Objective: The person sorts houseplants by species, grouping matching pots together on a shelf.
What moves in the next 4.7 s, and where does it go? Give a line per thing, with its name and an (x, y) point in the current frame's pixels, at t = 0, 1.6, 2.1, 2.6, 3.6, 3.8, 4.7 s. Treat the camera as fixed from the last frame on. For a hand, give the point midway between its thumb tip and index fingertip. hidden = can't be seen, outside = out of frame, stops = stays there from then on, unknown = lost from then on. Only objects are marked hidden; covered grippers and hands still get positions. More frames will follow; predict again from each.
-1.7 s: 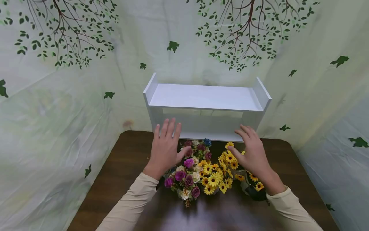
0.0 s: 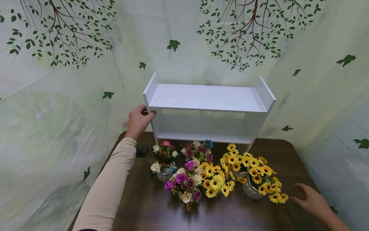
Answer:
white pot of golden sunflowers: (259, 182) (268, 181) (266, 149) (262, 94) (199, 55) (190, 61) (172, 73)
right hand: (285, 191) (261, 187) unknown

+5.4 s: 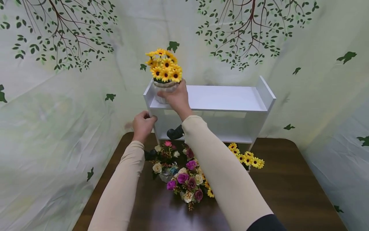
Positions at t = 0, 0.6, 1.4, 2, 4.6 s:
white pot of yellow sunflowers: (243, 160) (243, 160) (243, 160) (243, 164) (220, 76)
right hand: (162, 85) (211, 109) (252, 177) (236, 169) (209, 86)

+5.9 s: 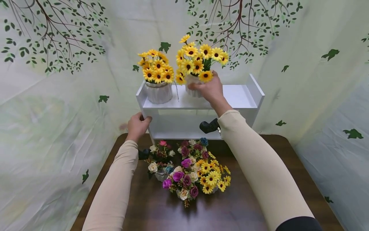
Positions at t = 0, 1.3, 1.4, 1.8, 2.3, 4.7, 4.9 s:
white pot of yellow sunflowers: (198, 69) (193, 75) stops
right hand: (194, 78) (201, 90) (207, 103) (233, 144) (228, 173) unknown

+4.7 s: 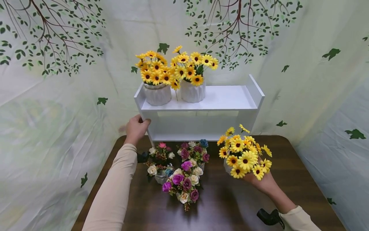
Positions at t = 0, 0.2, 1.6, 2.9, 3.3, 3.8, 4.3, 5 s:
white pot of yellow sunflowers: hidden hidden (253, 77) (237, 70) (234, 72) (233, 74) stops

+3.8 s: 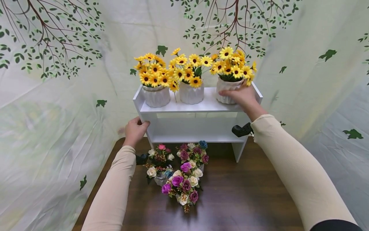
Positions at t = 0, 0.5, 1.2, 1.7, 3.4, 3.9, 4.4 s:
right hand: (223, 83) (222, 85) (222, 133) (208, 180) (181, 192) unknown

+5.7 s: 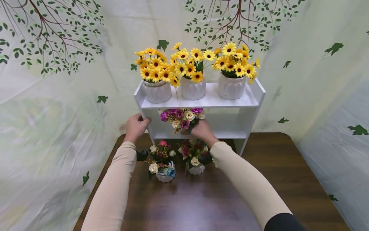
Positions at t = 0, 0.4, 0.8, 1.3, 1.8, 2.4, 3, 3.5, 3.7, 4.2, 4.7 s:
pot of purple and cream roses: (183, 121) (178, 119) (171, 119) stops
right hand: (179, 125) (174, 119) (171, 119) (169, 119) (168, 118) (197, 129) (221, 158) (212, 161) (205, 161) (191, 160) (190, 160)

